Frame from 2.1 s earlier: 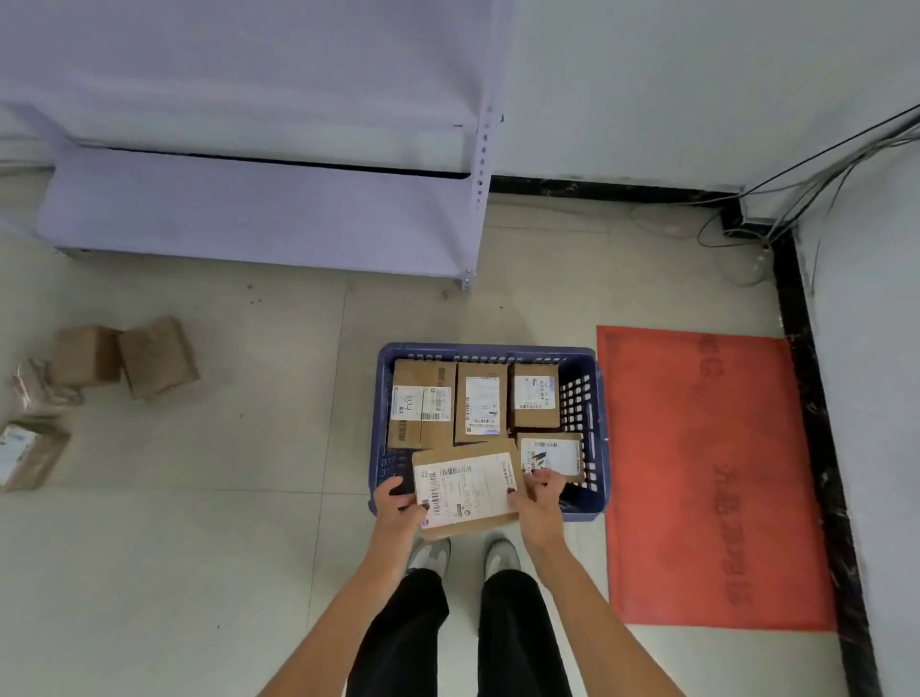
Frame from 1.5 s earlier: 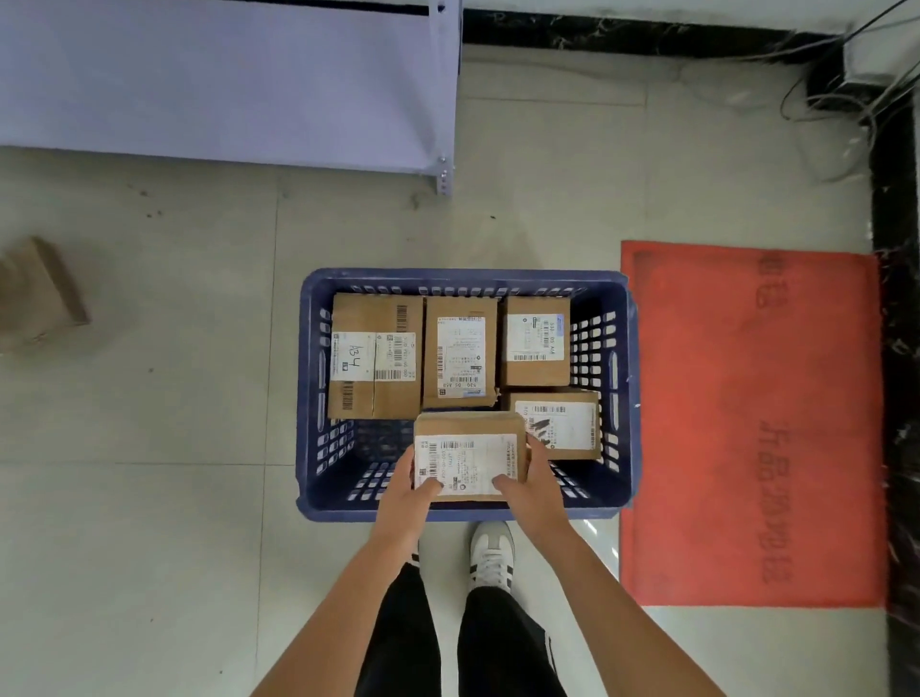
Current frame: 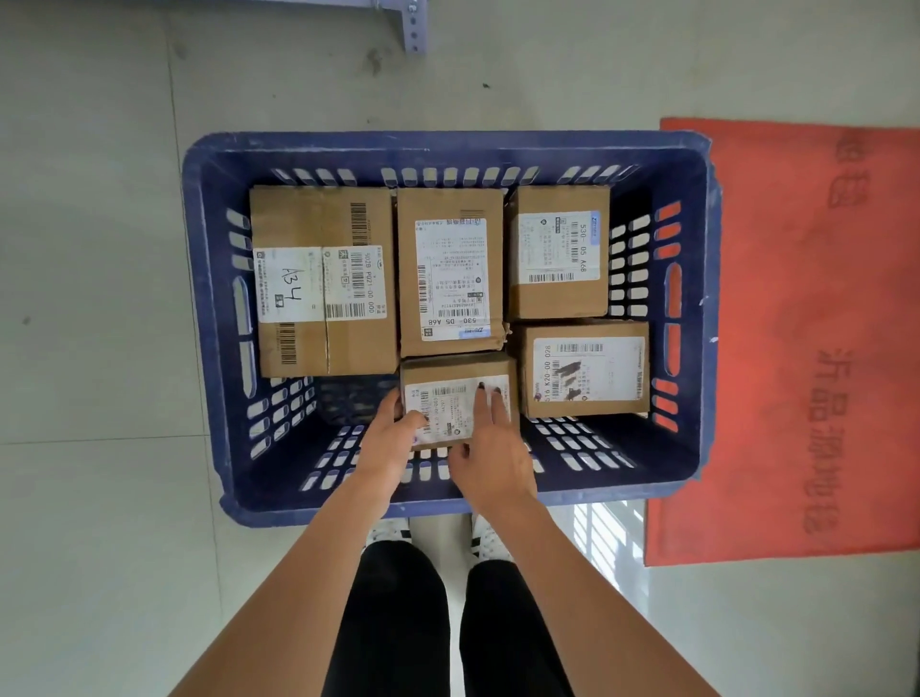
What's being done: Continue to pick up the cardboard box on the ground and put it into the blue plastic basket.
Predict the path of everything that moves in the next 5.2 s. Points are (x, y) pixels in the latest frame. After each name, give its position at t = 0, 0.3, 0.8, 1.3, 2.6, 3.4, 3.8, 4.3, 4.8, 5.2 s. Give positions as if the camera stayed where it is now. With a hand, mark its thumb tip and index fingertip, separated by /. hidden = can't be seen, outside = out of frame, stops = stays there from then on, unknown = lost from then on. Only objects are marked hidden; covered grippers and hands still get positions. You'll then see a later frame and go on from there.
left hand: (420, 423)/(414, 389) (435, 409)/(429, 379) (434, 404)/(432, 380) outside/(384, 571) unknown
right hand: (457, 438)/(484, 377) (461, 424)/(485, 384) (474, 419)/(470, 395) (548, 670)/(571, 509) unknown

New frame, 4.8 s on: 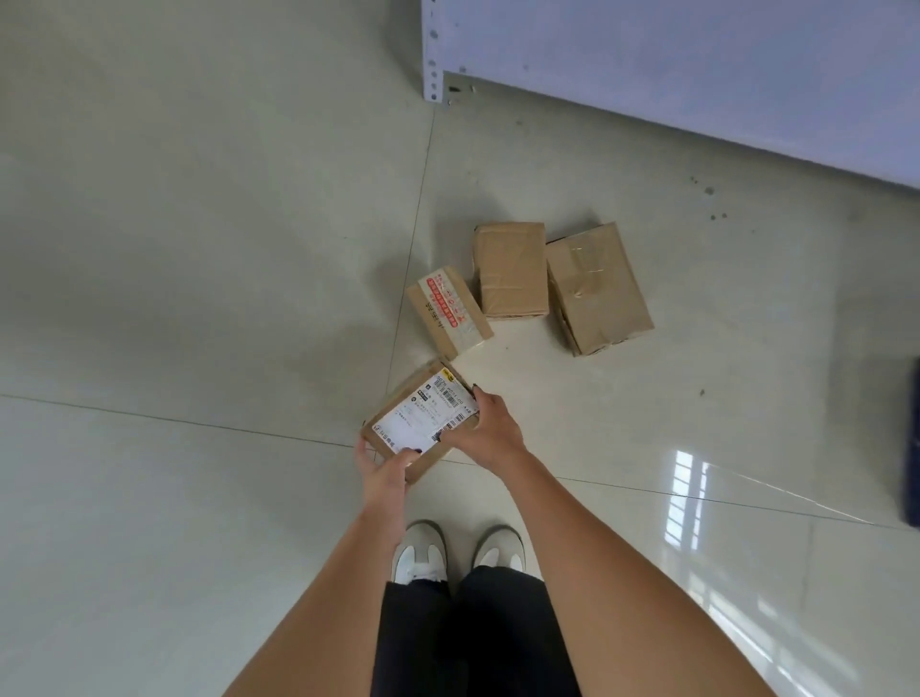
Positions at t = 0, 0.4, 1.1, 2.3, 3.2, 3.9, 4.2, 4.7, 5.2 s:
small cardboard box with yellow-cornered label: (421, 421) outside hidden outside outside outside outside outside outside

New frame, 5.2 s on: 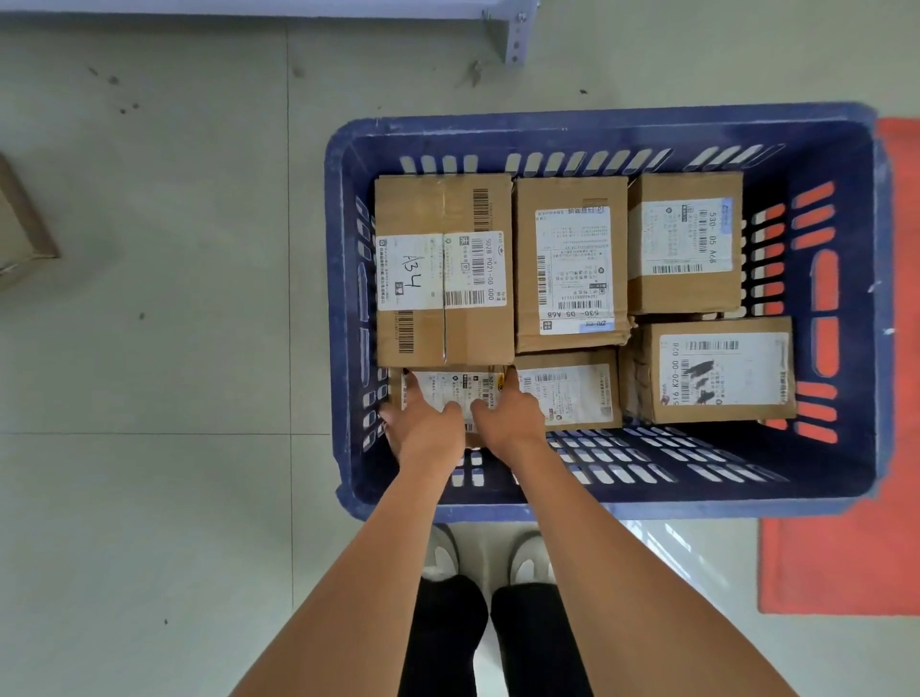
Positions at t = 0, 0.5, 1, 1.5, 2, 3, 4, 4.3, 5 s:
left hand: (445, 400)/(410, 370) (417, 413)/(408, 380) (427, 396)/(404, 366) (405, 532)/(397, 453) unknown
right hand: (476, 399)/(509, 368) (473, 413)/(484, 395) (463, 404)/(469, 390) (508, 546)/(541, 454) unknown

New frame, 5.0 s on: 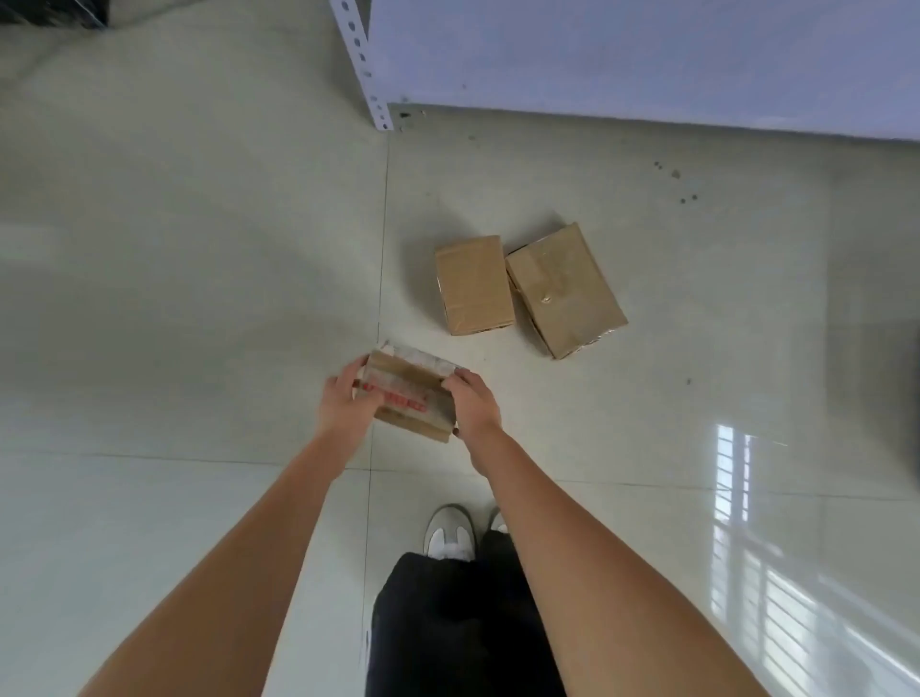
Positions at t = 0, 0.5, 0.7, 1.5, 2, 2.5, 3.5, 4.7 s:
small cardboard box with red-printed tape, marked 8825: (408, 391) hidden hidden hidden outside outside outside outside

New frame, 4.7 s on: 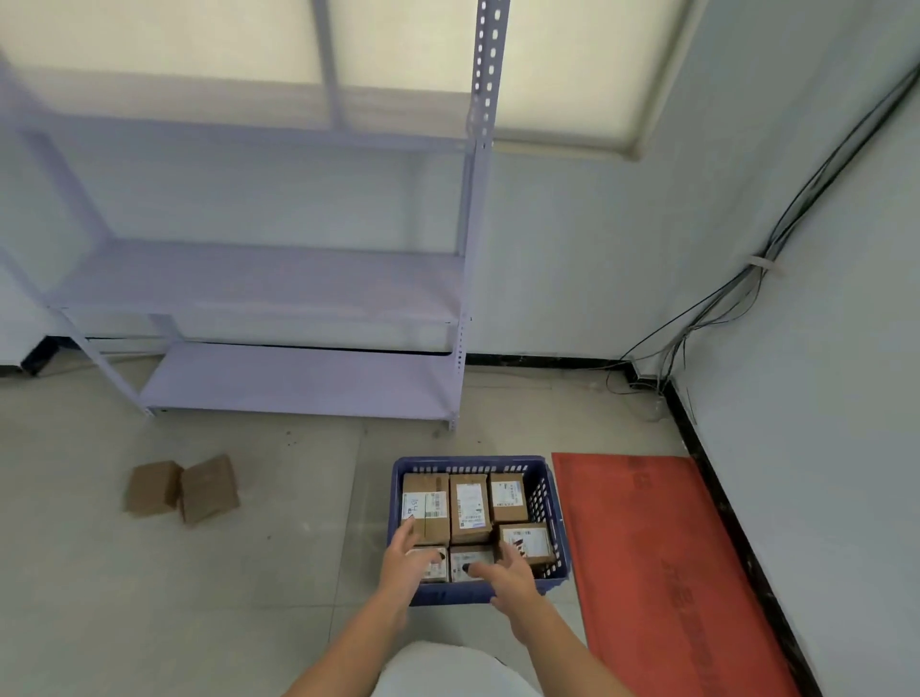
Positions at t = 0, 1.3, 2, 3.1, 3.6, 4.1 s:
left hand: (438, 563)/(416, 519) (55, 641)/(51, 597) outside (141, 495)/(141, 487) unknown
right hand: (465, 577)/(497, 545) (123, 636)/(201, 585) outside/(42, 456) (136, 486)/(163, 481) unknown

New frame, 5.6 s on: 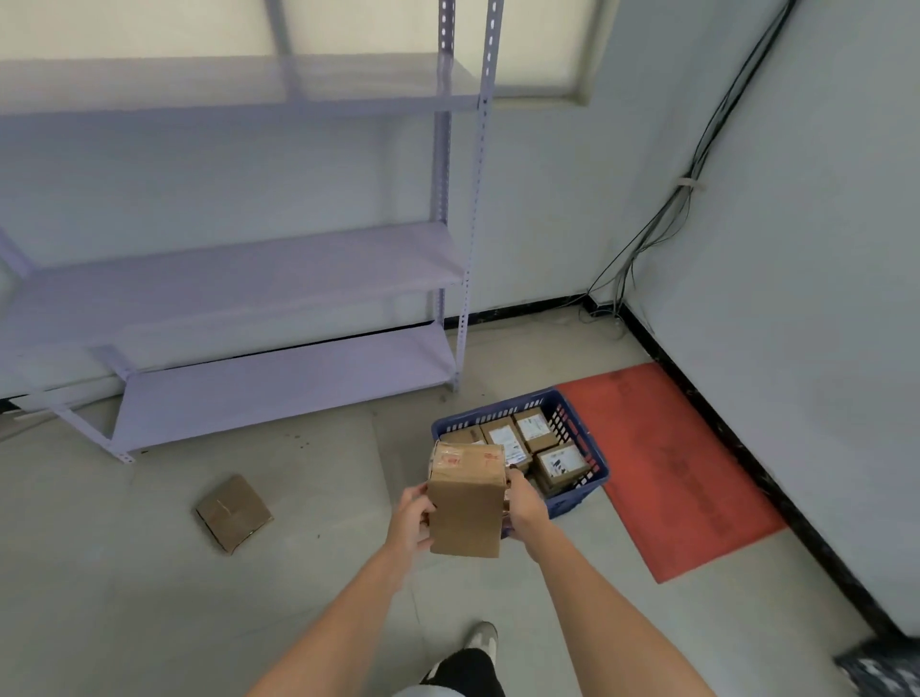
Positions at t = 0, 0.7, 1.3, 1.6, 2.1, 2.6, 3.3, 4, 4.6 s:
taller brown cardboard box with barcode label: (467, 499) (598, 419) (604, 408) (585, 402) (559, 425) (498, 482) (489, 496) (531, 476) (525, 481)
left hand: (433, 510)/(434, 488) (556, 411)/(568, 416) (591, 411)/(580, 389) (558, 402)/(534, 386) (534, 427)/(520, 417) (485, 484)/(470, 481) (478, 501)/(458, 497) (526, 476)/(506, 476) (521, 479)/(499, 482)
right hand: (509, 471)/(492, 482) (619, 388)/(603, 405) (612, 399)/(614, 397) (603, 386)/(597, 400) (573, 414)/(573, 426) (508, 474)/(505, 483) (493, 479)/(501, 485) (538, 463)/(541, 464) (533, 469)/(535, 472)

